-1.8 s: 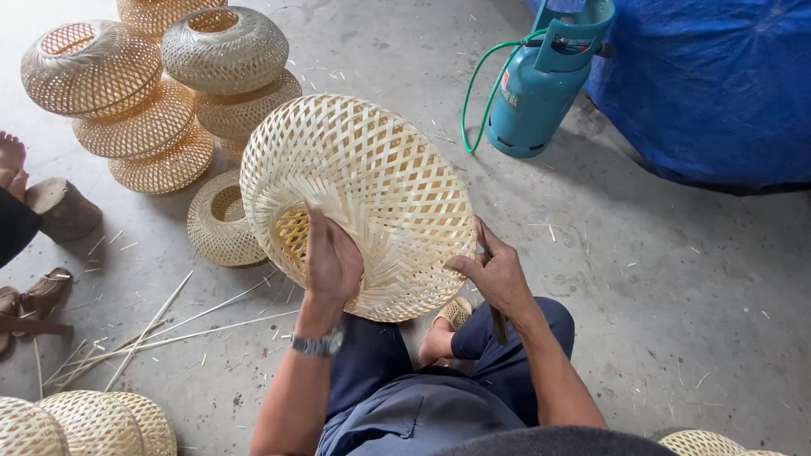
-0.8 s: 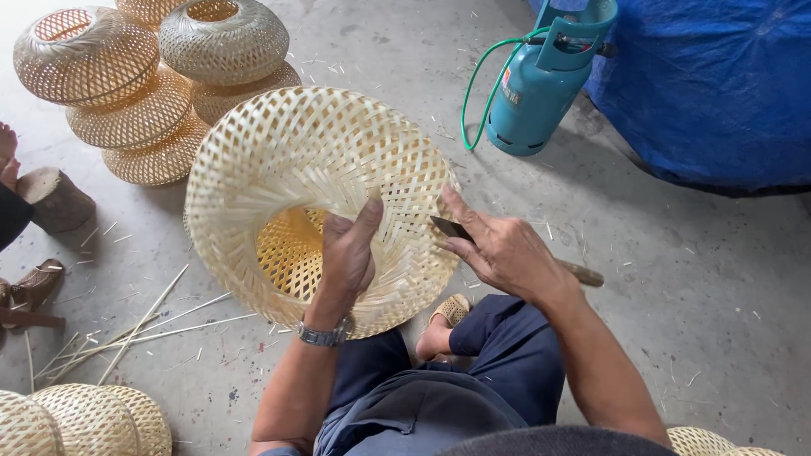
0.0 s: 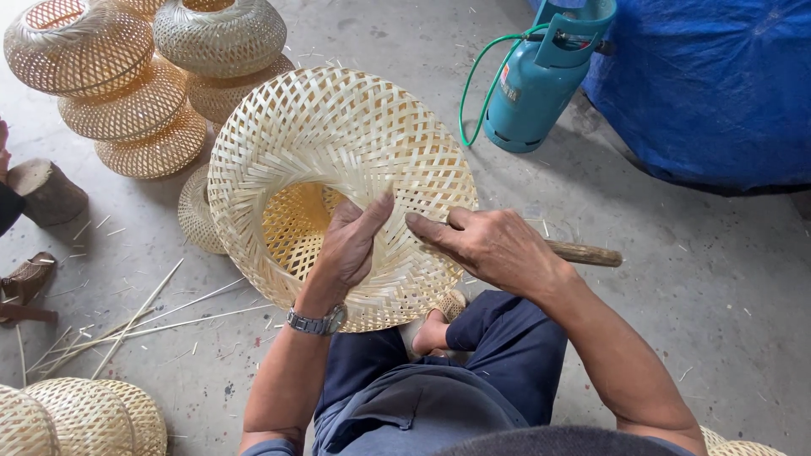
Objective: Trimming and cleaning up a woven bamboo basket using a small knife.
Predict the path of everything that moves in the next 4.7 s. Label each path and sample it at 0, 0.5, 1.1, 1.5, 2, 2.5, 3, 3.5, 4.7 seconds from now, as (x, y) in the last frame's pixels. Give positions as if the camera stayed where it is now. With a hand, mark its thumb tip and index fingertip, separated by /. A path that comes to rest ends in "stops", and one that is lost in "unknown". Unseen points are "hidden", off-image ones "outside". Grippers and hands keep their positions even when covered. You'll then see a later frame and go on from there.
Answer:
round woven bamboo basket: (342, 200) (340, 194) (355, 201) (368, 200) (364, 195) (359, 191) (357, 189) (356, 191) (367, 186)
small knife with wooden handle: (520, 246) (529, 273) (486, 289) (482, 268) (474, 267) (472, 262) (500, 272) (493, 255) (502, 256)
left hand: (384, 197)/(402, 180) (370, 200)/(379, 179) (370, 197)/(370, 176) (385, 205)/(383, 183) (393, 213)/(387, 193) (403, 215)/(401, 203) (382, 211)/(375, 189) (370, 210)/(363, 186) (381, 200)/(368, 165)
right hand: (437, 253)/(407, 220) (504, 209)/(507, 180) (436, 266)/(462, 209) (443, 251)/(456, 218) (434, 258)/(449, 232) (429, 250)/(441, 224) (467, 240)/(471, 220) (454, 236)/(464, 212) (459, 238)/(487, 193)

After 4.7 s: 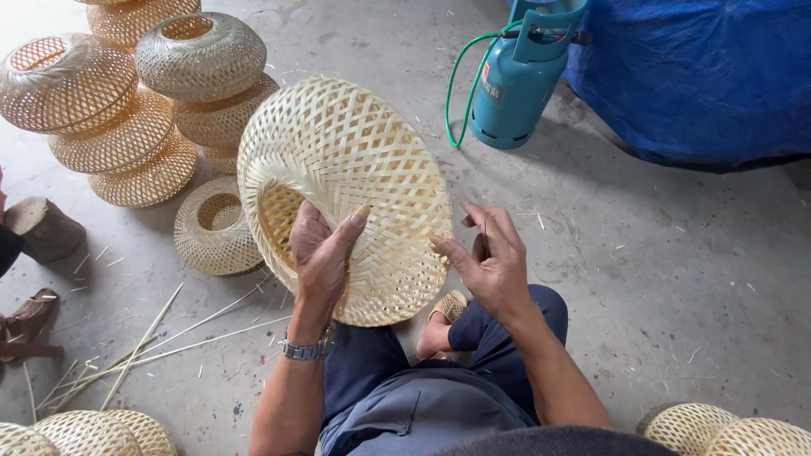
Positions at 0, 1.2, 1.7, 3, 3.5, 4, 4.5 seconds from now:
round woven bamboo basket: (345, 203) (339, 208) (335, 196) (354, 216) (362, 212) (364, 203) (351, 199)
small knife with wooden handle: (485, 260) (510, 268) (512, 254) (486, 276) (493, 269) (473, 267) (484, 255)
left hand: (359, 215)/(344, 182) (370, 211)/(363, 179) (384, 213)/(380, 182) (353, 256)/(359, 267) (348, 200)/(338, 182) (359, 204)/(343, 212) (364, 218)/(357, 185)
right hand: (441, 246)/(465, 199) (460, 248)/(462, 201) (431, 261)/(416, 206) (427, 267)/(460, 199) (451, 260)/(473, 218) (427, 262)/(440, 228) (442, 245)/(441, 216)

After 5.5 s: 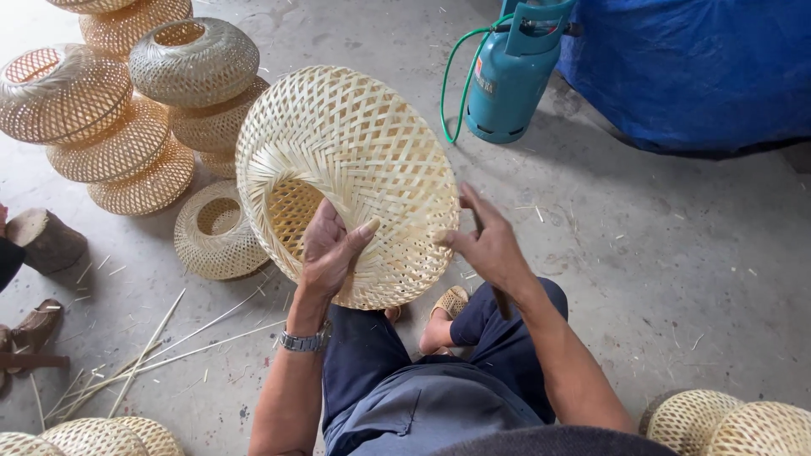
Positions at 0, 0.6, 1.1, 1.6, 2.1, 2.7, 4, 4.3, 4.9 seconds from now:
round woven bamboo basket: (347, 187) (356, 196) (363, 205) (344, 183) (342, 194) (348, 195) (321, 203) (336, 204) (321, 191)
small knife with wooden handle: (490, 263) (480, 257) (480, 251) (484, 258) (469, 258) (475, 315) (474, 259) (474, 273) (490, 275)
left hand: (372, 228)/(362, 183) (348, 193)/(341, 189) (360, 195)/(355, 189) (367, 212)/(359, 190) (384, 241)/(371, 217) (342, 198)/(335, 204) (377, 242)/(373, 220) (289, 216)/(307, 223) (334, 190)/(315, 170)
right hand: (446, 231)/(468, 178) (438, 252)/(457, 205) (421, 267)/(426, 235) (439, 234)/(461, 190) (415, 264)/(446, 201) (446, 283)/(461, 241) (412, 254)/(436, 187) (418, 268)/(440, 209) (480, 244)/(474, 223)

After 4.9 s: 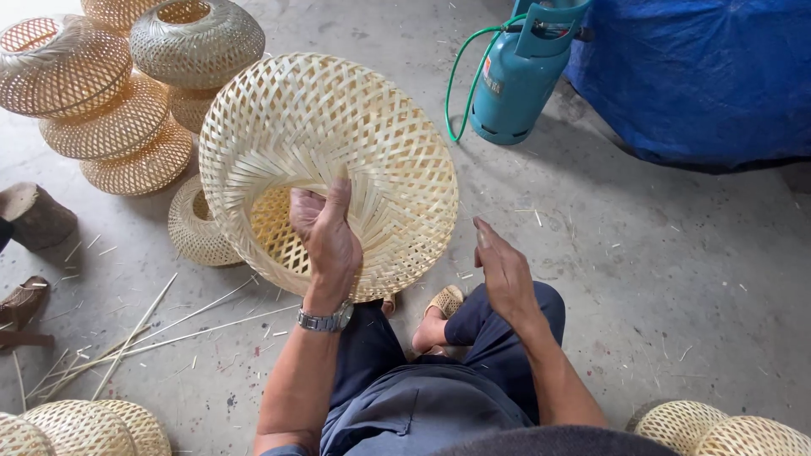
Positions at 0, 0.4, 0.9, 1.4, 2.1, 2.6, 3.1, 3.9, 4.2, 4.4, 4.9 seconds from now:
round woven bamboo basket: (328, 179) (337, 179) (340, 188) (333, 183) (339, 175) (339, 174) (333, 180) (343, 196) (354, 196) (361, 197) (368, 166)
small knife with wooden handle: (494, 272) (476, 239) (480, 242) (490, 241) (508, 247) (507, 252) (478, 306) (487, 246) (492, 257) (489, 259) (492, 322)
left hand: (342, 178)/(322, 157) (355, 197)/(337, 172) (363, 201)/(343, 169) (374, 240)/(363, 211) (367, 239)/(355, 212) (380, 249)/(366, 219) (388, 254)/(373, 225) (396, 283)/(372, 263) (345, 221)/(351, 190) (356, 189)/(341, 163) (405, 190)/(392, 166)
right hand: (485, 240)/(480, 219) (426, 225)/(444, 174) (421, 236)/(427, 192) (438, 216)/(469, 165) (487, 195)/(474, 169) (476, 191)/(460, 173) (472, 243)/(455, 250) (429, 233)/(455, 172) (432, 247)/(462, 187) (431, 260)/(474, 199) (493, 275)/(487, 270)

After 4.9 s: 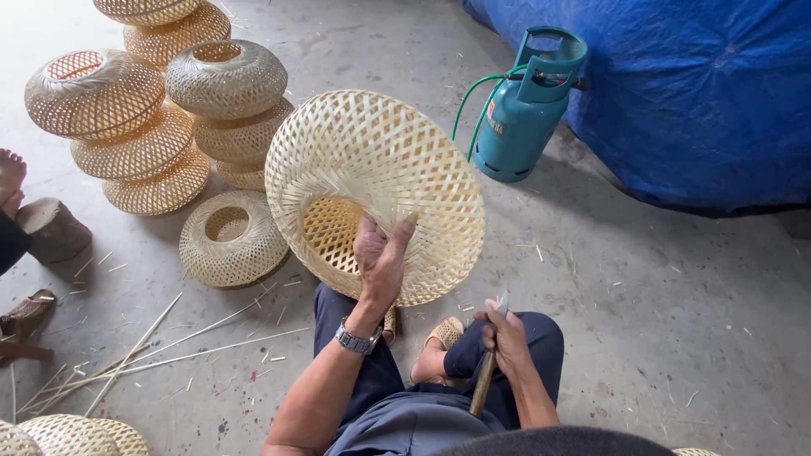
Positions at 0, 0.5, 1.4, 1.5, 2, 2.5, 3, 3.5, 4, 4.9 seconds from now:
round woven bamboo basket: (375, 199) (389, 193) (407, 237) (412, 243) (432, 240) (436, 250) (441, 217) (408, 188) (392, 201) (390, 192)
small knife with wooden handle: (489, 355) (475, 353) (525, 304) (531, 314) (540, 321) (543, 331) (534, 322) (554, 299) (550, 306) (507, 304)
left hand: (409, 223)/(397, 200) (440, 244)/(430, 230) (286, 282)/(321, 251) (290, 281)/(321, 254) (310, 259)/(332, 241) (395, 281)/(382, 260) (439, 260)/(403, 244) (434, 243)/(384, 222) (418, 246)/(370, 230) (435, 256)/(380, 237)
right hand: (491, 307)/(485, 302) (475, 297)/(451, 305) (534, 268)/(512, 242) (538, 279)/(519, 250) (524, 297)/(543, 254) (510, 307)/(542, 255) (482, 305)/(542, 248) (526, 280)/(535, 251) (486, 273)/(479, 232) (471, 278)/(489, 225)

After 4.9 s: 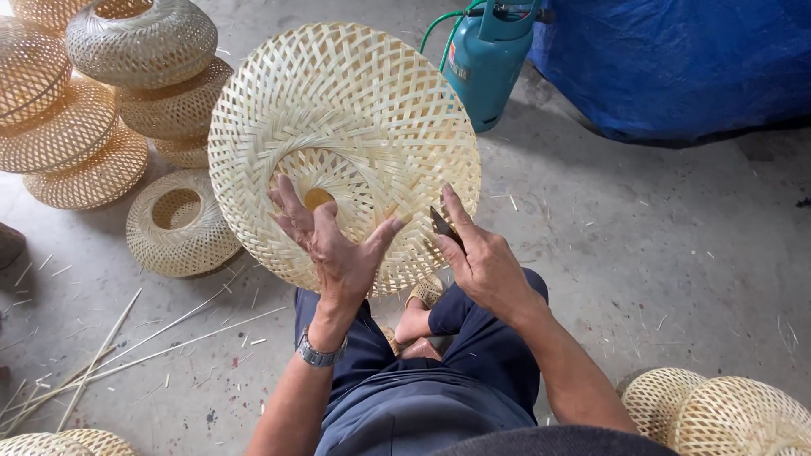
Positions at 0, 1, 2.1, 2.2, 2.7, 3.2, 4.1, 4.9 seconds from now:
round woven bamboo basket: (345, 160) (350, 169) (362, 172) (361, 167) (318, 135) (315, 156) (369, 181) (361, 187)
small knife with wooden handle: (475, 262) (475, 264) (497, 280) (499, 279) (465, 259) (459, 262) (487, 289) (498, 243)
left hand: (400, 222)/(340, 209) (412, 226)/(357, 216) (375, 218)/(334, 211) (375, 218)/(333, 212) (392, 223)/(331, 211) (392, 224)/(337, 220) (339, 219)/(344, 216) (356, 206)/(337, 202)
right hand: (437, 240)/(450, 183) (442, 241)/(439, 199) (489, 226)/(496, 195) (493, 226)/(501, 195) (431, 239)/(453, 184) (423, 238)/(421, 198) (449, 261)/(470, 219) (450, 234)/(438, 202)

